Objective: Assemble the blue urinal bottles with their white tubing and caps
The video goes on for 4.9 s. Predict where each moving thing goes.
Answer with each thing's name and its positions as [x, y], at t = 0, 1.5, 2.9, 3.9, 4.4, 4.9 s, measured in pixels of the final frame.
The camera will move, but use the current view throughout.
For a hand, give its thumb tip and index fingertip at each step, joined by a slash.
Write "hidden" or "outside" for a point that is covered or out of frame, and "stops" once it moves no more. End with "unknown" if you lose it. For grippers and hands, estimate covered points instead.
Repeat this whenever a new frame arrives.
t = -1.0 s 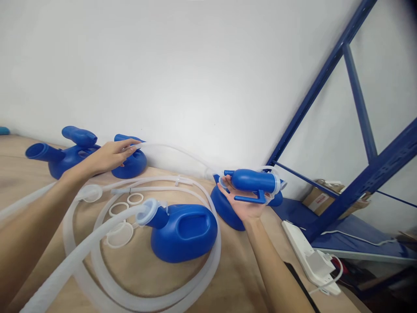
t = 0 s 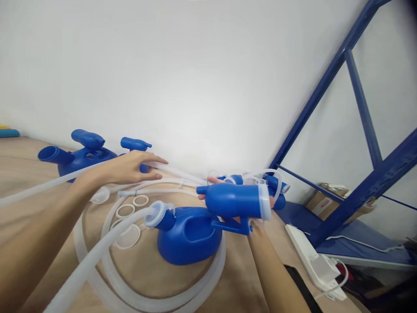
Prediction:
blue receiver cup with hook: [235, 201] [232, 187] [215, 182] [223, 170] stops
white corrugated tube with cap: [94, 254] [96, 250] [107, 252] [106, 253] [102, 252] [102, 252]
left hand: [165, 175]/[168, 163] [186, 176]/[178, 184] [177, 167]/[164, 187] [188, 164]/[192, 174] [188, 167]/[178, 178] [188, 169]/[177, 184]
right hand: [260, 199]/[209, 178] [241, 170]/[211, 161] [226, 181]/[232, 175] [242, 166]/[242, 162] [241, 168]/[243, 163] [239, 168]/[242, 163]

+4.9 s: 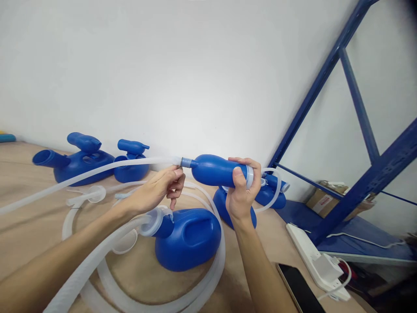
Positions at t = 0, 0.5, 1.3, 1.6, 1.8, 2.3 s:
left hand: [184, 169]/[174, 184] [186, 168]/[169, 183] [178, 167]/[176, 156] [173, 163]/[180, 159] [167, 166]/[181, 164] [174, 172]/[179, 171]
right hand: [235, 167]/[239, 161] [221, 175]/[233, 171] [230, 168]/[236, 164] [231, 164]/[234, 162] [231, 163]/[234, 162] [230, 160]/[232, 165]

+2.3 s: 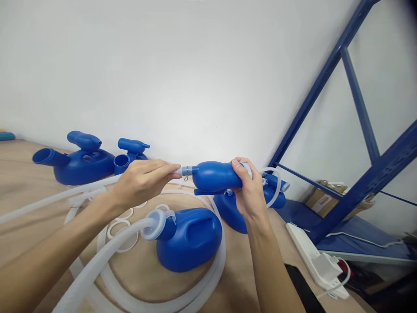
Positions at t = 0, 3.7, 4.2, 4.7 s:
blue urinal bottle: [188, 239] [214, 191] [224, 195] [228, 203]
blue receiver cup with hook: [218, 176] [230, 167] [233, 171] [235, 180]
white corrugated tube with cap: [100, 259] [198, 45] [233, 112] hidden
left hand: [176, 171]/[181, 170] [145, 82]/[144, 76] [188, 145]/[186, 142] unknown
right hand: [232, 160]/[234, 164] [220, 169]/[231, 162] [223, 175]/[242, 170] [228, 183]/[237, 177]

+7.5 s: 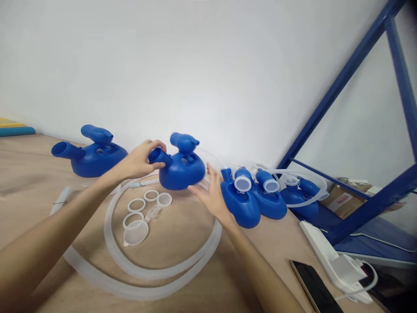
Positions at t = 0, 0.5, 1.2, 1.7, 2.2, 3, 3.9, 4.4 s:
blue urinal bottle: [181, 171] [192, 207] stops
blue receiver cup with hook: [184, 143] [199, 177] [199, 180] [199, 180] [199, 180] [199, 180] [203, 176] [212, 168]
white plastic ring: [151, 195] [151, 195] [156, 184] [160, 176] [163, 188] hidden hidden [163, 181]
left hand: [167, 164]/[166, 153] [163, 191]/[174, 173] [164, 193]/[169, 185] [170, 178]/[165, 178] [161, 195]/[166, 181] unknown
right hand: [190, 187]/[207, 163] [197, 203]/[202, 171] [198, 200]/[196, 186] [193, 205]/[206, 164] [189, 195]/[202, 168] [190, 192]/[204, 167] [196, 185]/[209, 166] [206, 174]/[221, 162]

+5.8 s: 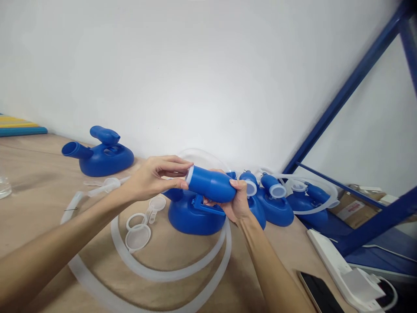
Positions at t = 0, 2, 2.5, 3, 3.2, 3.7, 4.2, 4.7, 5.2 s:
blue receiver cup with hook: [212, 185] [203, 185] stops
white corrugated tube with cap: [163, 276] hidden [165, 276] [163, 277] [164, 277] [160, 279] [156, 297] [154, 299] [158, 297]
white plastic ring: [190, 176] [202, 198] stops
right hand: [226, 178]/[204, 169] [209, 190]/[207, 185] [209, 190]/[207, 186] [210, 190]/[207, 185] [210, 190]/[207, 186] [210, 190]/[207, 186] [209, 190]/[207, 186] [208, 198]/[202, 189] [208, 198]/[204, 189]

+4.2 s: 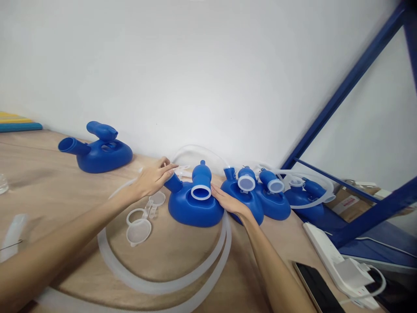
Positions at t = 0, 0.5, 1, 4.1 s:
left hand: [173, 170]/[178, 167] [180, 186]/[179, 176] [183, 179]/[187, 171] unknown
right hand: [208, 186]/[206, 181] [206, 193]/[201, 185] [207, 193]/[203, 184] [193, 198]/[202, 171]

